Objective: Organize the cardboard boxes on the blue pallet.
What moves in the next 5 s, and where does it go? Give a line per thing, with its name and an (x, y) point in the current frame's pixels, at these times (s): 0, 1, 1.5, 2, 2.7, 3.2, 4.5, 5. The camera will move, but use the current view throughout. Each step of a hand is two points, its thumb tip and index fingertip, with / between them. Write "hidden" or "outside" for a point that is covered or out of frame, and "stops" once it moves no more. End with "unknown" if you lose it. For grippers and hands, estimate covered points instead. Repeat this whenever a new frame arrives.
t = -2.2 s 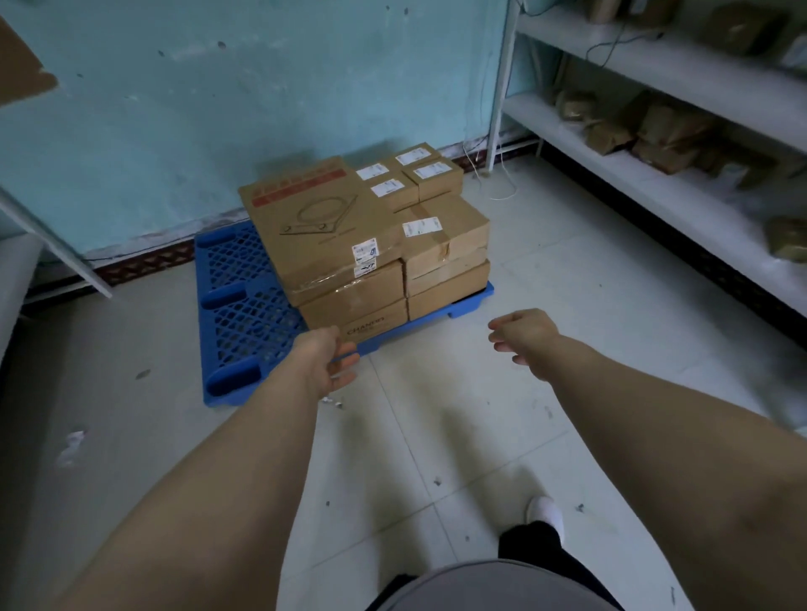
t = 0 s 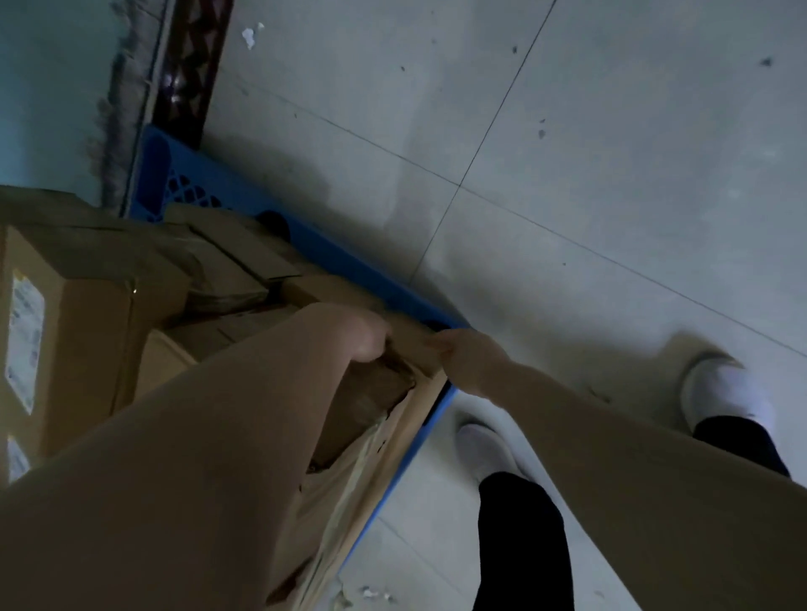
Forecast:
wide flat cardboard box: (410, 355) (419, 361) (426, 346) (426, 346) (426, 346) (426, 346) hidden hidden
low taped cardboard box: (240, 242) (240, 242) (240, 242) (240, 242) (240, 242) (240, 242) (216, 276) (230, 280)
left hand: (384, 342)/(387, 337) (383, 342)/(398, 330) (316, 251)/(358, 243) unknown
right hand: (444, 353)/(430, 341) (464, 366)/(439, 350) (475, 223)/(432, 228) unknown

